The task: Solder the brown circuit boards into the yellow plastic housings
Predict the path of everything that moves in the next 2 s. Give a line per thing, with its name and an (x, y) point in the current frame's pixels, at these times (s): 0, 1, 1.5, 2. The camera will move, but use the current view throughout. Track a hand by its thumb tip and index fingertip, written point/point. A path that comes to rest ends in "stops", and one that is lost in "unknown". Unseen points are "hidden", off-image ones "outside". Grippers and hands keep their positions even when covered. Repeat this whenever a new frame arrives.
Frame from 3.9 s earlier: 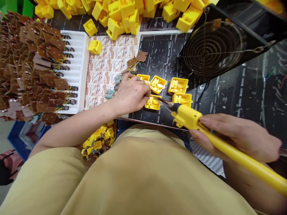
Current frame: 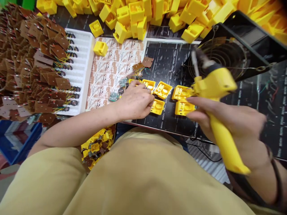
yellow soldering gun: (216, 100) (179, 74) (191, 92) (205, 114)
left hand: (149, 105)/(145, 109) (156, 53)/(145, 58) (151, 90)/(149, 94) (153, 92)/(151, 94)
right hand: (186, 116)/(189, 102) (161, 96)/(164, 82) unknown

